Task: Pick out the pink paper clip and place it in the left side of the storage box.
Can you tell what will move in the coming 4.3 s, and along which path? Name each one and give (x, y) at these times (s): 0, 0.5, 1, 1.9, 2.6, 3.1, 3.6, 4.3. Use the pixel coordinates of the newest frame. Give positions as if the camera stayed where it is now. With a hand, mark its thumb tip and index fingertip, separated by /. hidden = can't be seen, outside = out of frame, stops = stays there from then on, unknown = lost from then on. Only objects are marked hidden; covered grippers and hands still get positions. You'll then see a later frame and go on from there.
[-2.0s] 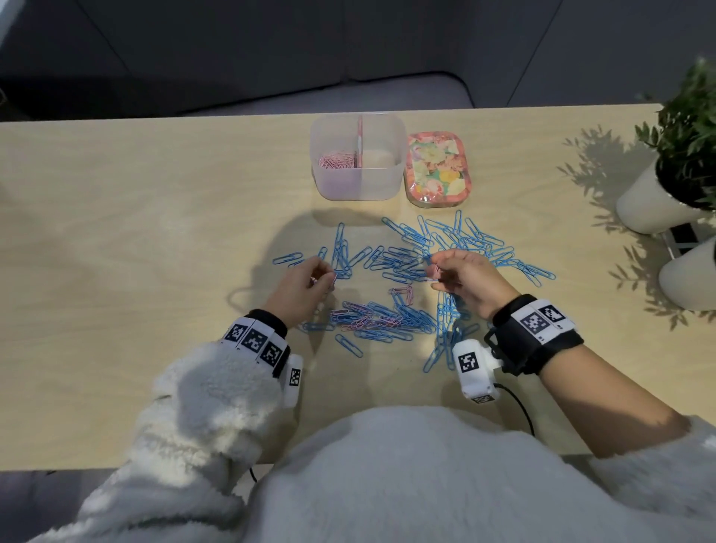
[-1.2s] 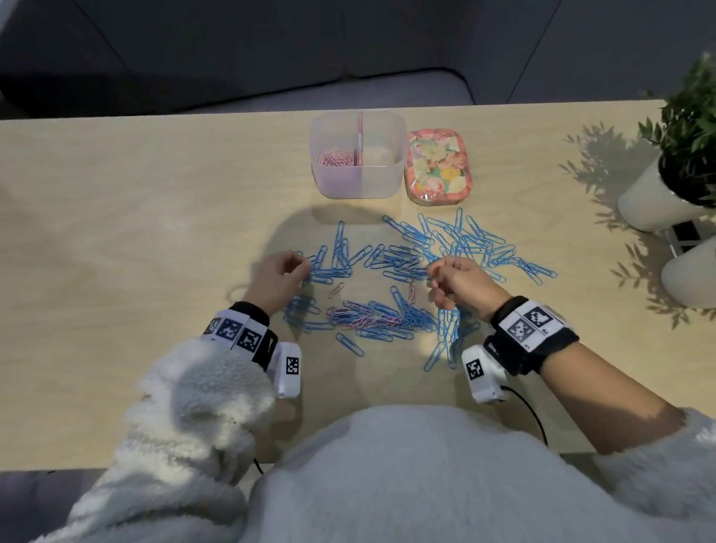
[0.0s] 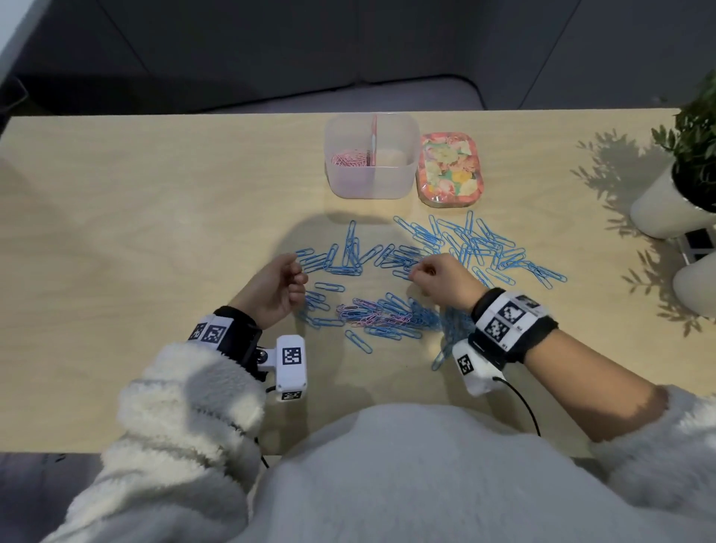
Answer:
bunch of pink paper clips: hidden hidden hidden (451, 268) (415, 275) (388, 281) hidden hidden
left hand: (298, 256)/(292, 270) (349, 308)/(343, 306) (337, 290)/(337, 289) (372, 278)/(365, 277) (330, 291)/(334, 296) (349, 303)/(342, 306) (331, 291)/(336, 291) (341, 290)/(336, 303)
right hand: (415, 276)/(416, 286) (365, 300)/(371, 300) (374, 286)/(379, 284) (457, 270)/(441, 262) (421, 298)/(426, 300) (372, 296)/(389, 297) (392, 276)/(388, 281) (362, 310)/(360, 309)

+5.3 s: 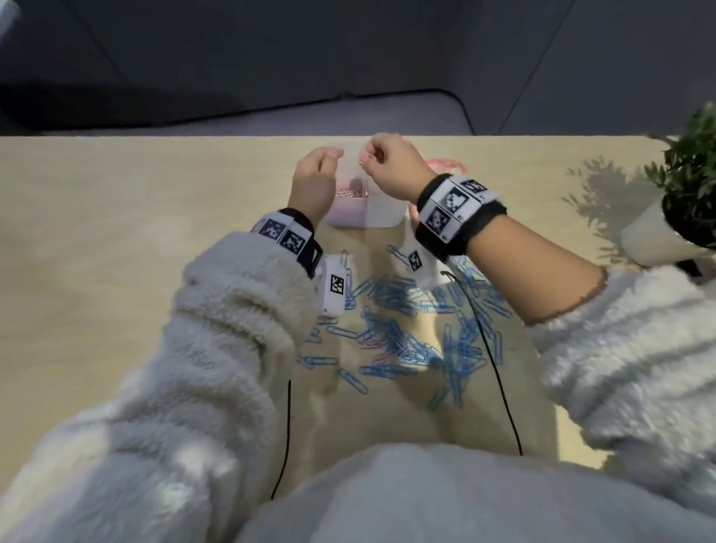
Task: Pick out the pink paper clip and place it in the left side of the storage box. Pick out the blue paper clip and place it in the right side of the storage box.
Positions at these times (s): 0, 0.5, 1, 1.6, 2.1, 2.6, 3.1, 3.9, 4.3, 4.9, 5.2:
bunch of pink paper clips: (378, 353) (378, 353) (378, 353) (378, 353) (376, 350) (363, 357) (356, 348) (362, 162) hidden hidden hidden
left hand: (335, 156)/(346, 159) (345, 283)/(354, 279) (370, 350)/(369, 343) (362, 344)/(364, 343) (358, 345)/(357, 344) (339, 322)/(341, 333) (337, 322)/(340, 328) (342, 297)/(336, 302) (331, 164)/(329, 169) (291, 305)/(277, 286) (329, 329)/(320, 311)
right hand: (365, 159)/(366, 168) (371, 176)/(352, 146) (404, 330)/(397, 329) (431, 314)/(422, 311) (380, 353)/(382, 350) (373, 357)/(381, 358) (358, 353)/(369, 343) (368, 171)/(352, 173) (381, 155)/(363, 159) (524, 301)/(513, 282) (454, 310)/(442, 292)

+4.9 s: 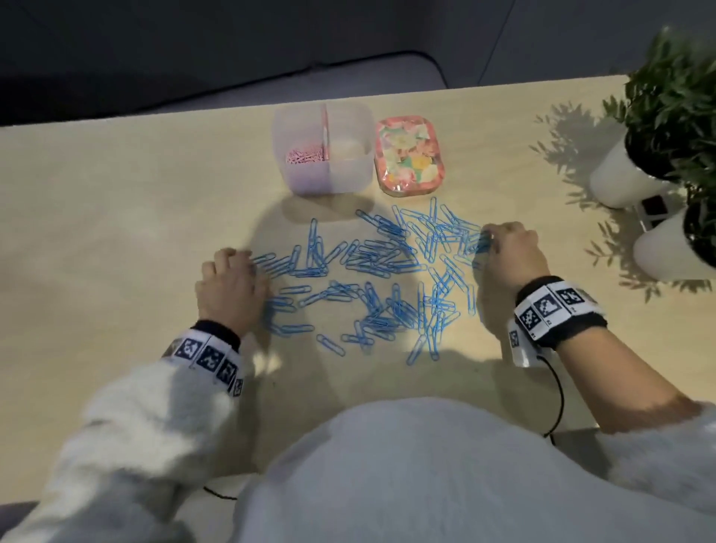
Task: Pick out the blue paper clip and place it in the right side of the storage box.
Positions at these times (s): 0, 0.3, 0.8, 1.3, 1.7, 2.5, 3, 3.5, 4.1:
bunch of blue paper clips: hidden hidden (389, 223) (378, 251) (373, 255) (344, 150) stops
bunch of blue paper clips: hidden hidden hidden (357, 252) (352, 257) (346, 174) hidden hidden hidden
bunch of blue paper clips: hidden hidden hidden hidden hidden hidden hidden (380, 263) (367, 271)
left hand: (263, 277)/(248, 260) (304, 297)/(293, 282) (362, 236)/(357, 216) (348, 262)/(356, 240) (350, 263)/(352, 251) (337, 178)/(338, 180) (347, 146)/(342, 154) (392, 279)/(380, 252) (367, 272)/(368, 263)
right hand: (494, 252)/(483, 236) (425, 267)/(413, 251) (405, 226)/(402, 211) (373, 268)/(380, 246) (381, 255)/(372, 250) (356, 113)/(351, 113) (423, 186)/(412, 194) (413, 274)/(433, 260) (403, 275)/(396, 269)

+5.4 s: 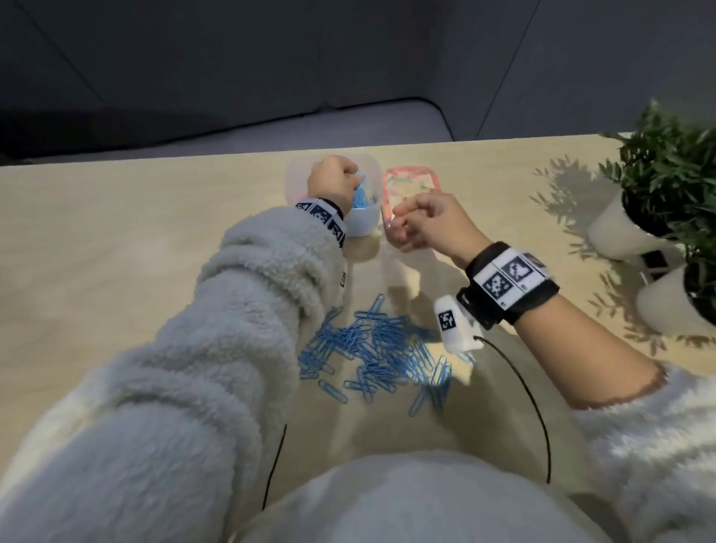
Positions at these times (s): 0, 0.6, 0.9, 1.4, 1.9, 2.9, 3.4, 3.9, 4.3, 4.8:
bunch of blue paper clips: hidden hidden (409, 340) (396, 331) (411, 291) hidden hidden hidden hidden hidden
bunch of blue paper clips: hidden hidden (380, 341) (377, 332) (368, 319) (357, 170) hidden hidden hidden hidden
bunch of blue paper clips: hidden hidden hidden hidden (440, 378) (440, 378) (440, 378) (432, 366) (457, 338) (417, 261)
bunch of blue paper clips: hidden hidden hidden hidden hidden hidden hidden (381, 326) (377, 307) (372, 294)
left hand: (353, 179)/(359, 180) (396, 360)/(374, 304) (388, 374)/(386, 316) (382, 347)/(384, 315) (367, 314)/(370, 311) (362, 183)/(355, 186) (392, 294)/(386, 276) (380, 328)/(380, 320) (363, 308)/(370, 306) (381, 298)/(366, 304)
right hand: (410, 219)/(396, 215) (433, 420)/(442, 334) (402, 360)/(409, 320) (394, 342)/(392, 316) (409, 297)/(407, 292) (406, 225)/(394, 230) (427, 375)/(460, 375) (436, 368)/(428, 367) (447, 318)/(437, 322) (414, 325)/(413, 322)

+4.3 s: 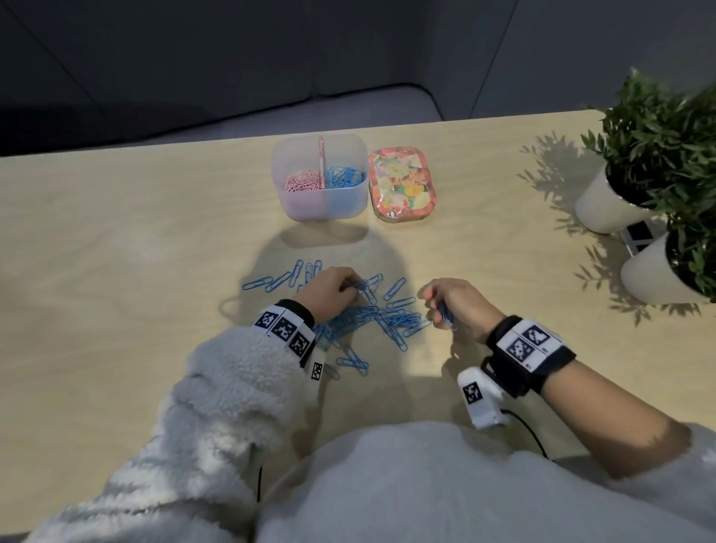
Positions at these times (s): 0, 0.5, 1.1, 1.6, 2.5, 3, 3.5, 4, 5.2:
bunch of blue paper clips: (445, 312) (404, 238) (352, 142) hidden hidden hidden hidden hidden hidden
bunch of blue paper clips: (367, 286) (361, 273) (332, 197) (340, 115) hidden hidden hidden hidden hidden
bunch of blue paper clips: hidden hidden (400, 323) (400, 323) (400, 323) (399, 324) (392, 327) (377, 201) hidden
left hand: (353, 287)/(360, 285) (371, 276)/(355, 282) (330, 200)/(334, 213) (339, 128)/(349, 129) (338, 160)/(342, 142) (375, 332)/(373, 302) (361, 315)/(366, 307) (349, 318)/(357, 315) (361, 243)/(362, 236)
right hand: (436, 295)/(426, 298) (404, 303)/(403, 300) (351, 128)/(349, 128) (399, 186)/(394, 196) (435, 282)/(429, 282) (392, 349)/(394, 305) (411, 357)/(408, 338) (375, 215)/(388, 208) (418, 339)/(436, 341)

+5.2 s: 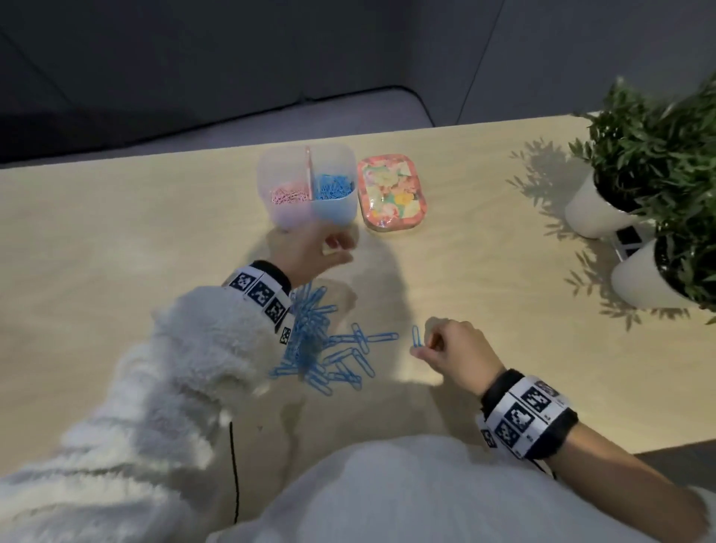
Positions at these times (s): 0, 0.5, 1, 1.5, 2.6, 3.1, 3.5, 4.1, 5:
blue paper clip: (416, 337) (403, 329) (377, 342) (375, 344) hidden hidden hidden hidden hidden
bunch of blue paper clips: hidden hidden hidden hidden hidden hidden (307, 295) (316, 307) (338, 155)
bunch of blue paper clips: hidden hidden hidden hidden hidden hidden (266, 296) (298, 312) (313, 281)
left hand: (351, 256)/(352, 248) (363, 341)/(365, 335) (330, 332)/(334, 325) (336, 350)/(333, 338) (346, 195)/(343, 201) (326, 178)/(326, 174) (263, 307)/(251, 297) (304, 323)/(297, 305) (310, 290)/(312, 280)
right hand: (411, 350)/(430, 352) (417, 336)/(412, 331) (381, 339)/(382, 339) (360, 352)/(361, 347) (365, 160)/(348, 147) (389, 279)/(374, 279) (320, 279)/(304, 266) (328, 306)/(306, 285) (342, 167)/(349, 168)

